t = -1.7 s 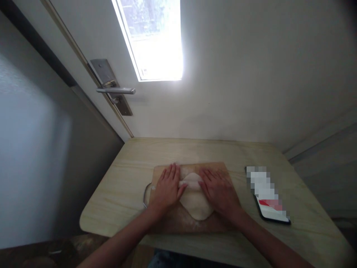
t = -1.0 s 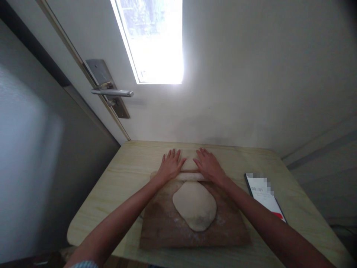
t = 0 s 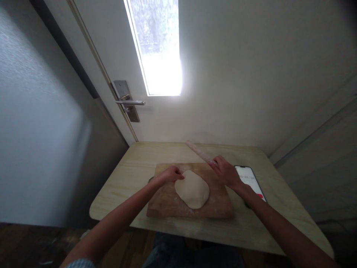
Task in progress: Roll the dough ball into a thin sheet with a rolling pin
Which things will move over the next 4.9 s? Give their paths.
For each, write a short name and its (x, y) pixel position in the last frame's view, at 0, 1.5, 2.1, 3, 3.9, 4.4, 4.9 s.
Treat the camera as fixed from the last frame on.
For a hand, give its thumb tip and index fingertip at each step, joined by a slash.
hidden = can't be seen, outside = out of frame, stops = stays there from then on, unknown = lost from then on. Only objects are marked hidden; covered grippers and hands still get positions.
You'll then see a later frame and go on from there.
wooden rolling pin: (208, 159) (193, 178) (192, 178) (194, 174) (194, 170) (192, 177) (193, 173)
left hand: (186, 177)/(181, 178) (186, 169)/(185, 164) (185, 169)/(186, 163) (185, 164)/(184, 164) (185, 158)/(183, 159) (184, 172)/(183, 166) (187, 165)/(182, 167)
right hand: (210, 163)/(213, 165) (199, 169)/(201, 163) (198, 168)/(200, 164) (199, 163)/(201, 166) (197, 157)/(203, 165) (201, 172)/(201, 166) (199, 164)/(201, 166)

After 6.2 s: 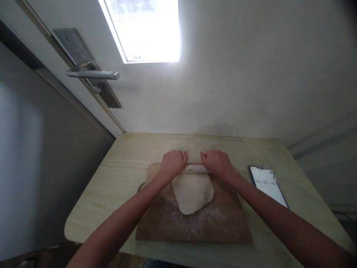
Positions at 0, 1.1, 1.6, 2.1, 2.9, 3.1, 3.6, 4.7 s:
wooden rolling pin: (195, 169) (193, 165) (193, 164) (218, 162) (202, 196) (202, 197) (203, 196) (206, 189)
flattened pale dough: (193, 191) (193, 191) (193, 191) (196, 196) (201, 204) stops
left hand: (186, 152)/(180, 159) (187, 149)/(179, 155) (184, 171)/(184, 165) unknown
right hand: (202, 153)/(207, 159) (197, 147)/(206, 153) (196, 170)/(201, 166) (220, 168)/(224, 172) (219, 195)/(218, 189) (215, 193)/(216, 178) (215, 190)/(213, 175) (218, 177)/(219, 166)

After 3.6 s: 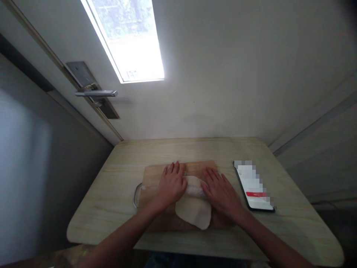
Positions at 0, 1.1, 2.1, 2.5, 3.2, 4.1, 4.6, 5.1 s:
wooden rolling pin: (193, 191) (196, 184) (193, 176) (193, 176) (191, 180) (191, 167) (190, 172) (190, 189)
left hand: (184, 178)/(184, 165) (187, 167)/(184, 164) (189, 156)/(185, 146) (186, 156)/(183, 151) (184, 168)/(181, 157) (186, 144)/(184, 147) (185, 151)/(182, 155) (183, 183)/(182, 168)
right hand: (203, 184)/(202, 172) (205, 172)/(206, 164) (199, 162)/(201, 152) (202, 165)/(202, 159) (197, 174)/(197, 163) (196, 151)/(198, 144) (195, 154)/(198, 149) (199, 184)/(199, 171)

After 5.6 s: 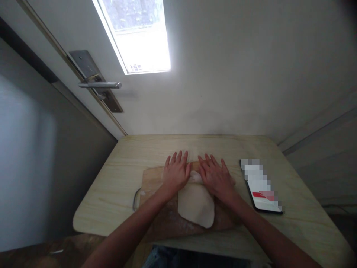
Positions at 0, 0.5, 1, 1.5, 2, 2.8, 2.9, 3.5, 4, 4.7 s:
wooden rolling pin: (194, 178) (194, 174) (194, 168) (193, 170) (191, 194) (194, 192) (194, 192) (194, 185) (194, 177) (195, 184)
left hand: (190, 165)/(187, 153) (190, 156)/(187, 148) (191, 147)/(188, 150) (189, 150)/(186, 146) (184, 199)/(181, 183) (176, 187)/(177, 165) (177, 186)/(177, 165) (181, 175)/(183, 158) (186, 162)/(184, 151) (185, 173)/(182, 160)
right hand: (201, 168)/(199, 158) (201, 161)/(200, 151) (200, 154)/(200, 146) (201, 157)/(202, 150) (205, 199)/(204, 182) (210, 187)/(208, 170) (210, 186)/(208, 170) (206, 174)/(203, 160) (201, 165)/(203, 153) (203, 175)/(204, 162)

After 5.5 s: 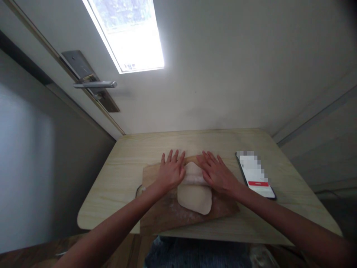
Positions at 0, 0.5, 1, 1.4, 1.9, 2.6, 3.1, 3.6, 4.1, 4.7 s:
wooden rolling pin: (193, 179) (193, 183) (191, 187) (192, 187) (193, 178) (193, 186) (192, 191) (193, 198) (195, 205) (226, 170)
left hand: (183, 168)/(185, 153) (182, 176)/(184, 160) (183, 186)/(183, 167) (182, 183)/(182, 167) (185, 167)/(181, 155) (184, 181)/(180, 164) (186, 196)/(179, 174) (189, 211)/(179, 186) (182, 223)/(181, 205) (183, 179)/(180, 180)
right hand: (204, 171)/(197, 159) (203, 178)/(196, 163) (204, 186)/(199, 170) (204, 179)/(198, 167) (202, 162)/(199, 155) (206, 175)/(201, 163) (208, 187)/(202, 172) (209, 198)/(205, 181) (214, 207)/(206, 195) (245, 186)/(242, 176)

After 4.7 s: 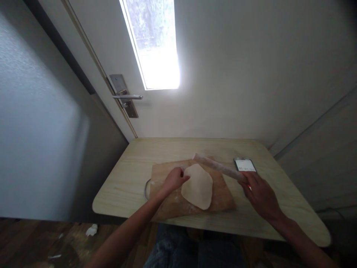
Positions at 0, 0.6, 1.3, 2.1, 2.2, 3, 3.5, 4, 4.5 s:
wooden rolling pin: (224, 170) (217, 170) (197, 173) (195, 174) (195, 174) (193, 168) (191, 165) (197, 173) (196, 172)
flattened pale dough: (197, 186) (199, 180) stops
left hand: (187, 176)/(184, 178) (195, 166)/(195, 160) (189, 169)/(186, 166) (189, 171)/(184, 162) (189, 171)/(184, 163) (185, 160)/(182, 162) (182, 154)/(178, 157) (189, 172)/(185, 163) (191, 168)/(187, 158)
right hand: (240, 182)/(239, 175) (235, 180)/(232, 175) (207, 169)/(205, 163) (205, 163)/(203, 158) (204, 163)/(203, 158) (200, 153)/(204, 159) (198, 149)/(203, 154) (208, 165)/(205, 159) (204, 162)/(202, 154)

